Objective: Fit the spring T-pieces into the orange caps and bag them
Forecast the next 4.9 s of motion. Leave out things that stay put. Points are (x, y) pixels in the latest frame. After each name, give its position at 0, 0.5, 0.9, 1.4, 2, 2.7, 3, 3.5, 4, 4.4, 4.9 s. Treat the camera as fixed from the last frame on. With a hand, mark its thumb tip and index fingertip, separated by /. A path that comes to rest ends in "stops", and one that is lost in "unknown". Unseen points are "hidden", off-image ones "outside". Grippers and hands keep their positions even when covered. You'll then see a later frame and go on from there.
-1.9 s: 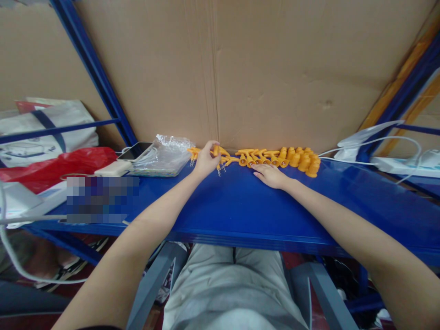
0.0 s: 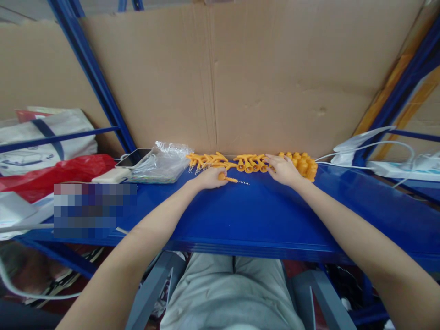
orange T-piece with metal spring: (228, 179) (228, 179) (229, 179) (229, 179) (228, 176) (229, 172) (229, 172) (228, 171) (229, 171) (230, 171) (234, 170)
orange bell-shaped cap: hidden hidden hidden (287, 154) (274, 175) (261, 176) (258, 173) (261, 171) (261, 170) (258, 169) (253, 169)
left hand: (227, 182)/(225, 180) (226, 182)/(224, 180) (227, 182)/(224, 180) (226, 182)/(225, 180) (227, 179)/(226, 176) (227, 174)/(226, 169) (228, 175)/(227, 170) (227, 173)/(225, 169) (229, 174)/(227, 169) (229, 174)/(227, 169) (232, 173)/(233, 165)
right hand: (268, 167)/(261, 160) (287, 162)/(280, 155) (284, 161)/(281, 156) (286, 153)/(282, 152) (278, 169)/(275, 170) (257, 181)/(258, 180) (255, 177)/(252, 172) (259, 174)/(256, 168) (259, 173)/(257, 168) (257, 173)/(252, 166) (255, 172)/(249, 163)

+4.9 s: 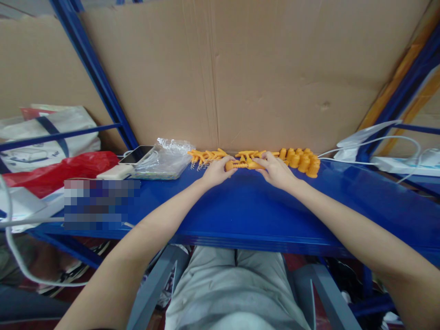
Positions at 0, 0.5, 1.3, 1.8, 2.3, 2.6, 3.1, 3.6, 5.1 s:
right hand: (256, 168)/(251, 159) (255, 170)/(251, 161) (255, 171)/(251, 157) (255, 160)/(258, 164) (255, 167)/(256, 164) (255, 156)/(261, 170) (253, 171)/(253, 163) (254, 156)/(257, 169) (253, 159)/(255, 159)

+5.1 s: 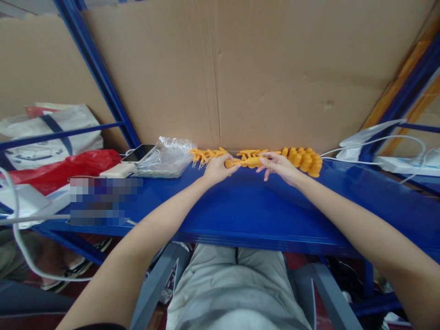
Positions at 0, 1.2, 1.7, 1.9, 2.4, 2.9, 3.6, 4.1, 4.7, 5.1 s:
orange T-piece with metal spring: (236, 163) (236, 165) (238, 164) (244, 156) (238, 161) (238, 162) (244, 149) (238, 149) (241, 153) (241, 153)
orange bell-shaped cap: (254, 162) (254, 164) (258, 161) (264, 156) (258, 161) (259, 161) (264, 148) (251, 153) (238, 158) (237, 162)
left hand: (238, 165)/(232, 163) (238, 166)/(233, 163) (233, 166)/(234, 153) (230, 165)/(230, 155) (236, 172)/(235, 167) (237, 173)/(235, 167) (225, 175)/(227, 171) (225, 173)/(227, 173) (219, 153)/(223, 154) (223, 156)/(225, 149)
right hand: (255, 158)/(257, 158) (256, 159)/(256, 163) (259, 155)/(261, 158) (266, 151)/(268, 154) (259, 158)/(262, 160) (260, 157)/(262, 160) (257, 151)/(261, 146) (239, 156)/(239, 150) (241, 160)/(238, 152) (242, 161)/(240, 161)

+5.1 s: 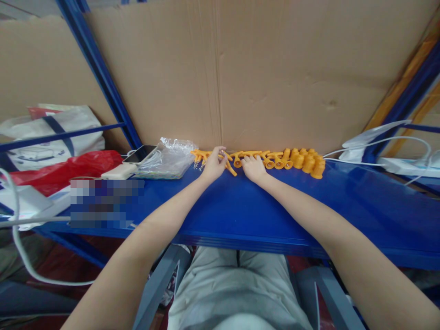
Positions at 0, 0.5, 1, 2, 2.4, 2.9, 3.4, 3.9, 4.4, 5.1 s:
orange bell-shaped cap: hidden hidden hidden hidden hidden (303, 156) (279, 171) (268, 169) (268, 167) (264, 165)
left hand: (224, 157)/(227, 150) (232, 161)/(234, 165) (229, 154)/(228, 161) (232, 174)/(238, 171) (237, 175)/(233, 178) (237, 176)/(229, 180) (238, 173)/(228, 178) (235, 172)/(234, 170) (235, 171)/(233, 169) (232, 170)/(231, 167)
right hand: (244, 162)/(241, 162) (240, 164)/(234, 161) (242, 164)/(234, 161) (272, 163)/(269, 159) (298, 162)/(298, 156) (300, 160)/(298, 161) (272, 176)/(277, 173) (265, 174)/(266, 169) (269, 169)/(266, 167) (264, 168)/(259, 159)

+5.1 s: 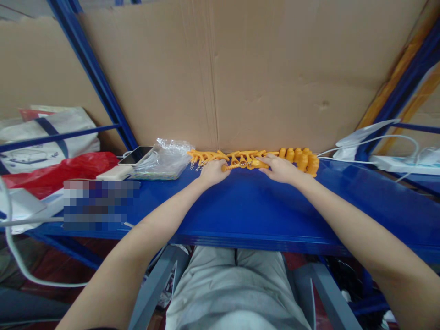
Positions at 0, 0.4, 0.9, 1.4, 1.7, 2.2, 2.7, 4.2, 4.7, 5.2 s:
right hand: (260, 167)/(255, 158) (255, 169)/(248, 160) (253, 168)/(247, 158) (254, 164)/(253, 157) (254, 160)/(251, 162) (252, 162)/(255, 166) (254, 155)/(255, 170) (254, 152)/(259, 168) (253, 164)/(255, 164) (252, 158)/(254, 166)

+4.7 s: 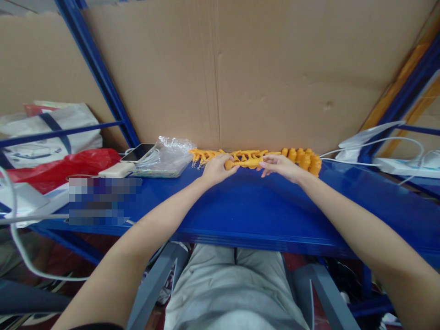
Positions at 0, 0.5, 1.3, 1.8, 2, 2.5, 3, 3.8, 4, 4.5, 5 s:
orange T-piece with metal spring: (235, 164) (236, 163) (236, 164) (236, 164) (236, 164) (237, 164) (237, 165) (258, 146) (257, 148) stops
orange bell-shaped cap: (255, 162) (255, 162) (254, 163) (254, 163) (254, 163) (255, 163) (255, 164) (276, 150) (274, 150) stops
orange T-piece with metal spring: hidden hidden hidden hidden hidden hidden hidden (221, 161) (220, 162) (217, 165) (214, 168)
left hand: (236, 166)/(233, 163) (236, 165)/(233, 161) (236, 166)/(233, 162) (237, 167)/(233, 163) (236, 167)/(234, 162) (237, 167)/(234, 161) (237, 167)/(235, 162) (219, 172)/(222, 167) (219, 169)/(222, 165) (216, 164)/(216, 160) (210, 162)/(205, 160)
right hand: (255, 164)/(257, 164) (254, 158)/(255, 166) (254, 155)/(257, 172) (254, 166)/(255, 167) (254, 157)/(256, 171) (253, 153)/(255, 170) (253, 153)/(255, 169) (272, 146)/(275, 150) (273, 148)/(276, 150) (272, 149)/(274, 150) (265, 147)/(270, 148)

